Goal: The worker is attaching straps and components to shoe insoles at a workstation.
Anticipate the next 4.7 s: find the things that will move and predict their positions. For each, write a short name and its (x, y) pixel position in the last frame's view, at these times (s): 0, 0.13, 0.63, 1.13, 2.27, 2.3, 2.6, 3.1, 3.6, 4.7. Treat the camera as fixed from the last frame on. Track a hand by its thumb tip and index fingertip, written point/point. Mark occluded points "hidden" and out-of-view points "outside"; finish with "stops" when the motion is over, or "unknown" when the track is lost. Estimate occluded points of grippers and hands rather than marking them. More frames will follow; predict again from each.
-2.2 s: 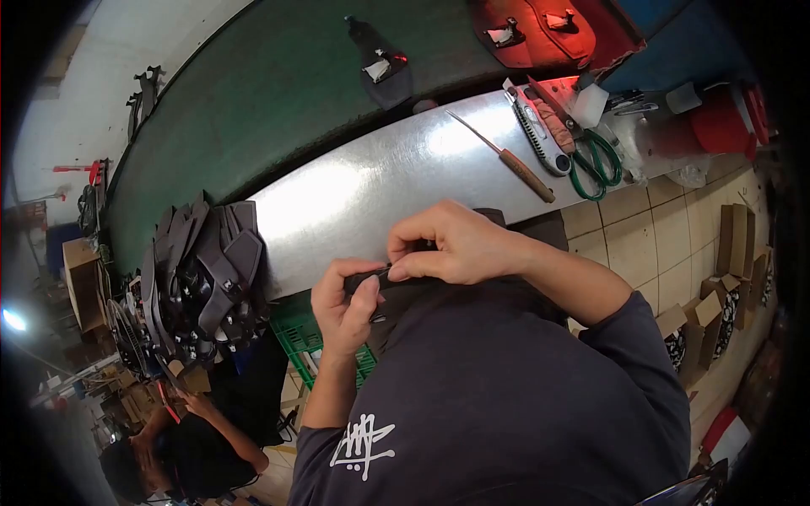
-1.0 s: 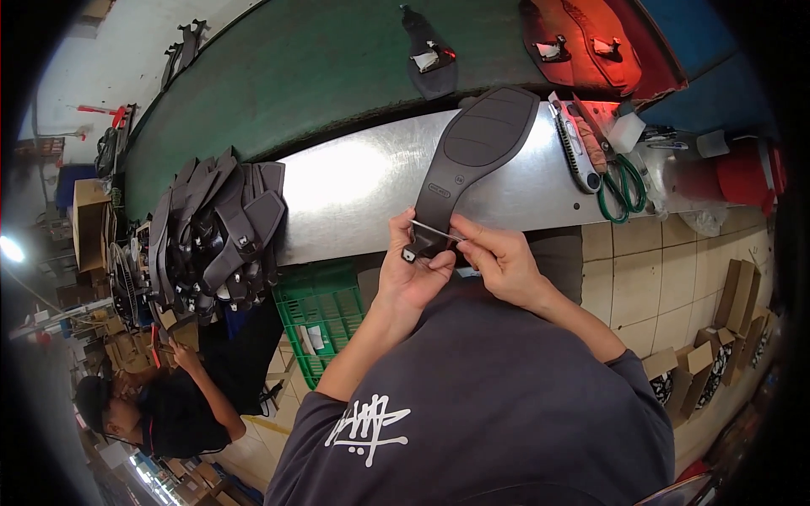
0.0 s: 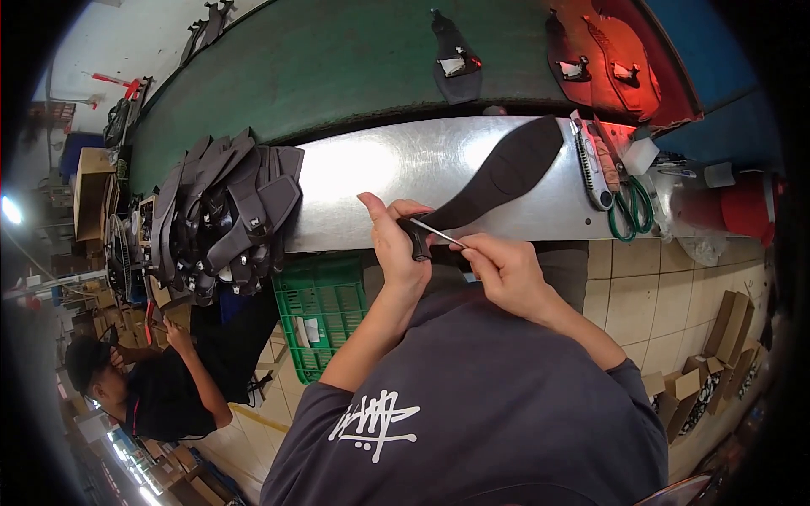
wooden-handled awl: (456, 242) (450, 244) (453, 235) (446, 253) (444, 247) (444, 245) (470, 224) (499, 164) (478, 214) (531, 156)
black shoe sole with heel: (491, 186) (500, 189) (346, 161) (397, 155) (451, 163) (453, 163) (454, 163) (398, 170) (379, 173) hidden
left hand: (359, 197)/(420, 214) (356, 199)/(422, 217) (368, 187)/(419, 201) (370, 181)/(429, 210) (443, 189)/(466, 192) (447, 190)/(469, 194) (446, 193)/(468, 195) (450, 207)/(443, 172) (460, 220)/(440, 170) (156, 225)/(152, 215)
right hand: (466, 253)/(462, 247) (463, 257)/(462, 249) (467, 245)/(473, 243) (459, 263)/(471, 265) (459, 233)/(452, 207) (459, 231)/(454, 207) (458, 233)/(451, 207) (514, 203)/(512, 159) (488, 227)/(479, 178) (540, 169)/(533, 152)

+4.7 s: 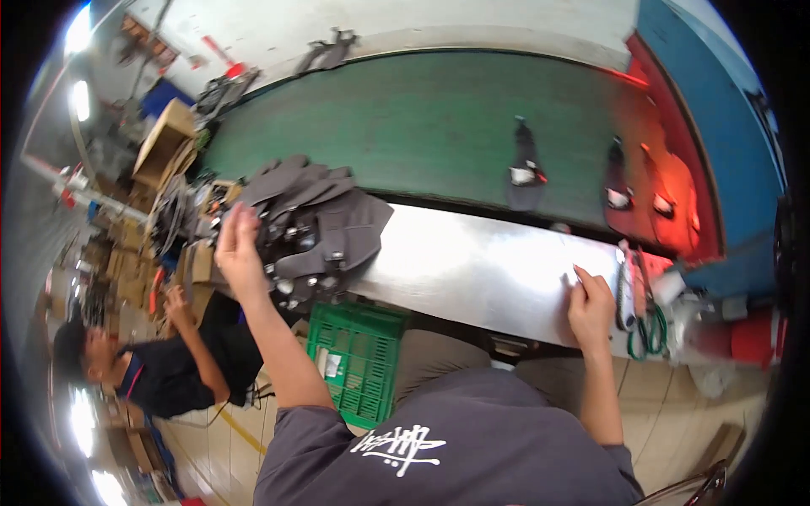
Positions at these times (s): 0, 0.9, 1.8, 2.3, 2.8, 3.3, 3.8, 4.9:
wooden-handled awl: (576, 273) (592, 280) (591, 291) stops
black shoe sole: (524, 164) (524, 164) (547, 300) (529, 330) (525, 333) (519, 337) (512, 342) (512, 343)
glossy black shoe heel: (526, 175) (530, 173) (494, 296) (499, 298) (503, 300) (506, 305) (510, 314) (508, 319)
left hand: (244, 216)/(241, 204) (530, 182)/(527, 169) (481, 296)/(490, 272) (486, 306)/(495, 277) (490, 311)/(499, 282) (489, 318)/(499, 286) (483, 327)/(502, 301) (486, 319)/(510, 300)
right hand: (580, 286)/(579, 269) (584, 287)/(602, 255) (540, 331)/(564, 313) (529, 346)/(541, 303) (531, 344)/(541, 308) (535, 343)/(538, 309) (530, 344)/(535, 314) (521, 342)/(519, 332)

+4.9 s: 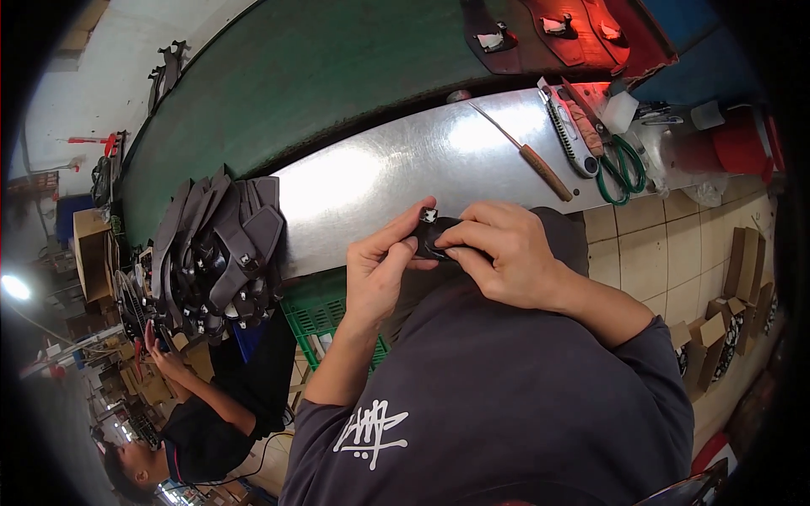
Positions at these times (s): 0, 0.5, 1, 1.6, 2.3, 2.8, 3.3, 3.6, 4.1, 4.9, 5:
wooden-handled awl: (524, 151) (524, 151) (524, 151) (524, 151) (524, 151) (509, 135) (459, 214) (438, 241) (445, 212) (428, 236) (426, 245)
black shoe sole: (468, 240) (471, 247) (469, 243) (469, 247) (467, 255) (423, 174) (417, 163) (430, 149) (441, 163) (480, 178) (482, 178)
glossy black shoe heel: (429, 233) (424, 233) (425, 226) (420, 248) (427, 261) (354, 241) (384, 237) (402, 239) (394, 237) (390, 248) (388, 249)
left hand: (410, 240)/(425, 206) (421, 244)/(425, 211) (419, 237)/(426, 204) (412, 228)/(430, 216) (434, 240)/(438, 243) (348, 225)/(361, 213) (371, 212)/(383, 208) (389, 199)/(405, 204) (359, 203)/(393, 201) (311, 235)/(395, 223) (307, 235)/(392, 223)
right hand: (461, 250)/(451, 241) (463, 268)/(454, 250) (457, 261)/(457, 246) (461, 249)/(467, 233) (458, 254)/(467, 243) (489, 149)/(485, 118) (474, 222)/(454, 196) (450, 249)/(429, 210) (454, 229)/(435, 208) (446, 247)/(441, 239) (444, 253)/(438, 245)

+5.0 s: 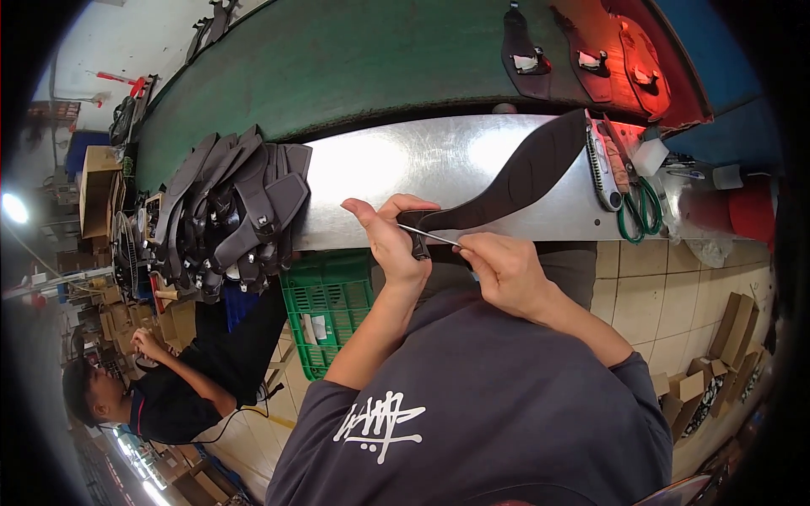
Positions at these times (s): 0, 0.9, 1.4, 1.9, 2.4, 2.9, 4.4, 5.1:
wooden-handled awl: (449, 243) (451, 242) (486, 224) (544, 163) (558, 150) (566, 147) (573, 177) (573, 177)
black shoe sole: (509, 192) (400, 156) (385, 140) hidden hidden hidden hidden hidden
glossy black shoe heel: (416, 238) (435, 238) (391, 200) hidden hidden hidden hidden hidden
black shoe sole: (524, 53) (524, 53) (524, 53) (524, 53) (524, 53) (524, 53) (509, 234) (496, 245)
glossy black shoe heel: (530, 63) (530, 63) (530, 63) (530, 63) (530, 63) (524, 45) (426, 221) (438, 232)
left hand: (339, 208)/(424, 214) (368, 185)/(429, 200) (367, 165)/(391, 163) (122, 218)/(128, 222) (452, 93)/(432, 69) (524, 58)/(513, 51) (417, 223)/(418, 191) (433, 245)/(431, 211)
right hand: (469, 253)/(465, 244) (468, 256)/(471, 255) (496, 236)/(491, 231) (561, 176)/(552, 157) (563, 173)/(559, 150) (565, 181)/(572, 146) (489, 260)/(493, 210) (493, 265)/(484, 221)

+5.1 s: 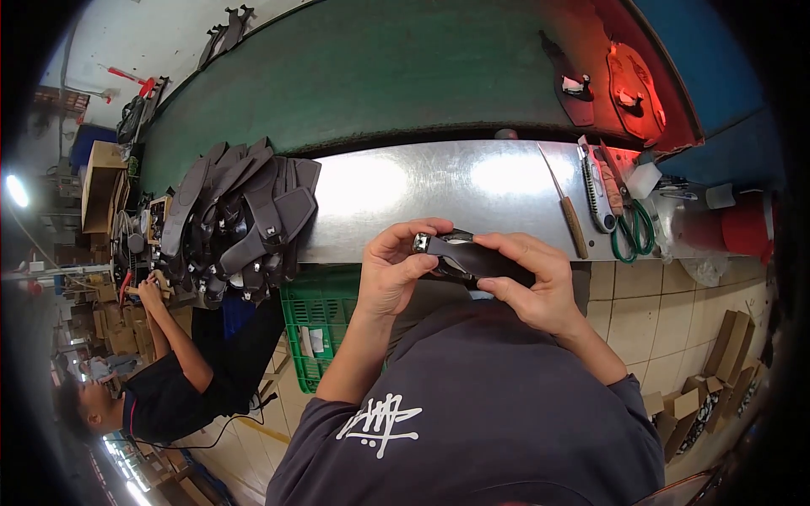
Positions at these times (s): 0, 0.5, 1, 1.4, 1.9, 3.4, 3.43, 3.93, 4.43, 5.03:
black shoe sole: (491, 263) (488, 264) (474, 271) (470, 268) (460, 274) (477, 277) (477, 277) (477, 264) (475, 269) (474, 275)
glossy black shoe heel: (438, 249) (438, 250) (441, 255) (442, 249) (447, 260) (457, 251) (458, 251) (456, 247) (450, 256) (450, 270)
left hand: (432, 262)/(431, 230) (436, 267)/(435, 235) (434, 272)/(438, 241) (426, 267)/(432, 234) (424, 274)/(442, 246) (445, 259)/(458, 231) (445, 258)/(458, 230) (445, 255)/(462, 230) (440, 237)/(457, 231) (453, 254)/(465, 252)
right hand: (488, 281)/(481, 240) (489, 280)/(482, 241) (486, 284)/(475, 239) (482, 279)/(476, 239) (478, 284)/(471, 251) (476, 292)/(476, 272) (476, 291)/(476, 271) (479, 283)/(480, 271) (487, 267)/(493, 248) (482, 269)/(492, 262)

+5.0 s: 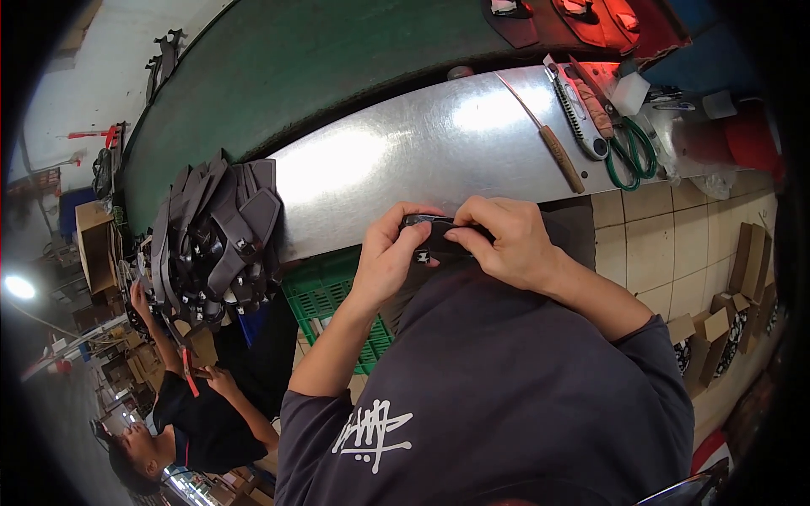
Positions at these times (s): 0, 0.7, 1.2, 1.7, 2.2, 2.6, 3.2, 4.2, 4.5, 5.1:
wooden-handled awl: (543, 129) (543, 129) (536, 117) (449, 214) (431, 213) (424, 237) (419, 224) (414, 192) (407, 202) (402, 275)
black shoe sole: (461, 235) (461, 244) (426, 162) (428, 127) (427, 139) (426, 157) (443, 168) (350, 156) (332, 143) (322, 137)
glossy black shoe heel: (421, 243) (417, 255) (393, 215) (409, 203) (404, 224) (390, 228) (378, 234) (408, 212) (394, 207) (389, 208)
left hand: (424, 223)/(438, 216) (424, 237)/(432, 228) (380, 203)/(391, 183) (386, 179)/(396, 181) (381, 187)/(396, 192) (341, 194)/(386, 189) (302, 225)/(377, 210) (327, 186)/(392, 168) (318, 192)/(381, 180) (304, 192)/(372, 177)
right hand: (459, 232)/(468, 223) (457, 238)/(453, 225) (545, 140)/(544, 109) (466, 221)/(448, 175) (444, 222)/(427, 190) (434, 241)/(420, 198) (441, 225)/(426, 216) (442, 197)/(439, 197) (432, 210)/(434, 210) (422, 271)/(421, 269)

